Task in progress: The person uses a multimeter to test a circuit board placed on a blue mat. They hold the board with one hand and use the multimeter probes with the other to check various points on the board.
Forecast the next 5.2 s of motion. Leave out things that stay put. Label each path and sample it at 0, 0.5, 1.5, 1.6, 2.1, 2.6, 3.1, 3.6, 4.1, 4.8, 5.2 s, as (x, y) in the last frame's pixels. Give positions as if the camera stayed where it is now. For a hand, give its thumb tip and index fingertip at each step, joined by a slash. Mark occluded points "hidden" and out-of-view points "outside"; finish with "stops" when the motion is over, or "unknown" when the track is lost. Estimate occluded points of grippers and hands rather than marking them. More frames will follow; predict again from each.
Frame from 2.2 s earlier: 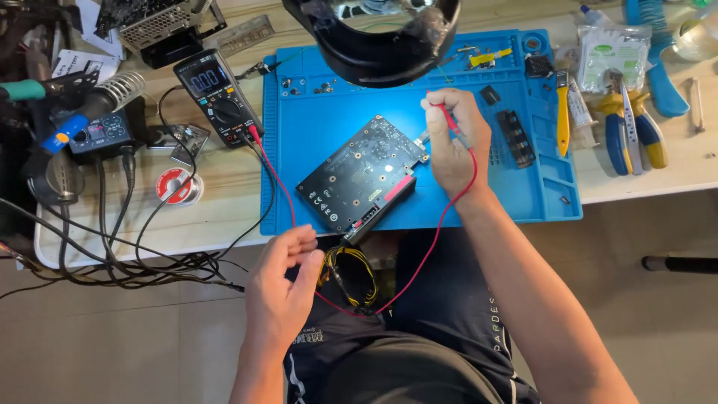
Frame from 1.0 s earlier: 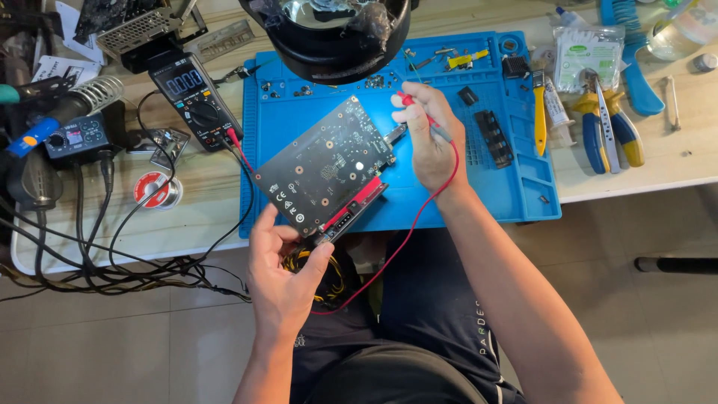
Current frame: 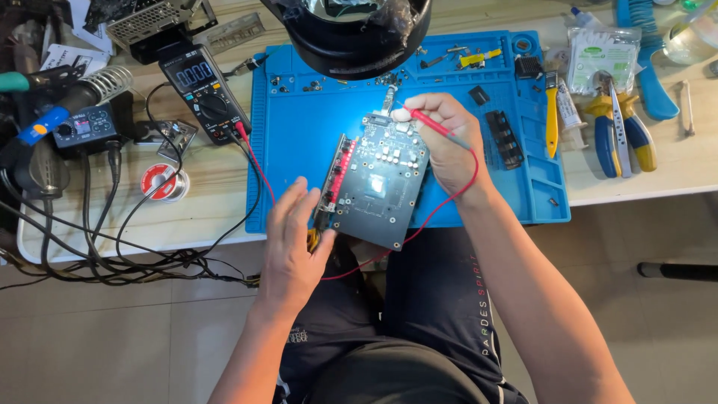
black graphics card circuit board: (377, 184) (376, 184) (374, 183) (374, 183) (375, 182) (373, 180) (373, 179) (371, 181) (369, 185) (363, 182) (359, 178)
red multimeter probe: (436, 127) (434, 129) (438, 122) (439, 116) (445, 103) (431, 112) (452, 125) (422, 98) (417, 107) (416, 106) (411, 105)
left hand: (329, 225)/(317, 192) (352, 234)/(322, 188) (355, 234)/(320, 184) (356, 234)/(321, 184) (357, 232)/(323, 184) (357, 231)/(320, 183) (357, 233)/(321, 183) (356, 233)/(320, 184) (354, 235)/(317, 186) (337, 228)/(309, 180) (332, 225)/(304, 181)
right hand: (416, 117)/(408, 96) (412, 126)/(405, 104) (413, 121)/(406, 101) (412, 112)/(406, 94) (424, 94)/(412, 92) (414, 101)/(396, 107) (454, 112)/(415, 122) (403, 93)/(396, 116) (401, 102)/(398, 114) (397, 104)/(389, 117) (384, 111)/(384, 116)

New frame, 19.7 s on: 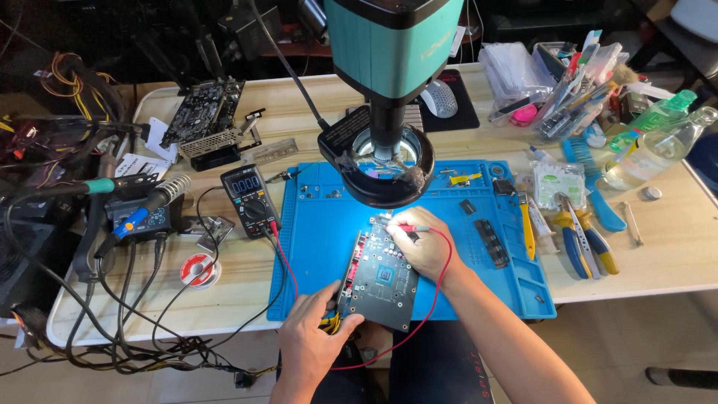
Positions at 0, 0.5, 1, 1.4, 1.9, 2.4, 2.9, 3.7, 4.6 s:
black graphics card circuit board: (384, 274) (384, 274) (382, 273) (378, 274) (376, 273) (369, 273) (367, 276) stops
red multimeter probe: (408, 228) (408, 228) (409, 228) (415, 223) (421, 220) (422, 222) (418, 223) (416, 228) (421, 225)
left hand: (361, 317)/(338, 281) (361, 317)/(337, 281) (363, 316)/(337, 281) (352, 317)/(332, 280) (346, 314)/(325, 277) (336, 312)/(317, 283) (334, 309)/(318, 280) (327, 305)/(312, 282) (323, 301)/(311, 281)
right hand: (392, 225)/(392, 232) (391, 224)/(393, 233) (391, 224)/(394, 232) (399, 219)/(401, 230) (404, 216)/(402, 227) (402, 217)/(401, 226) (397, 218)/(396, 226) stops

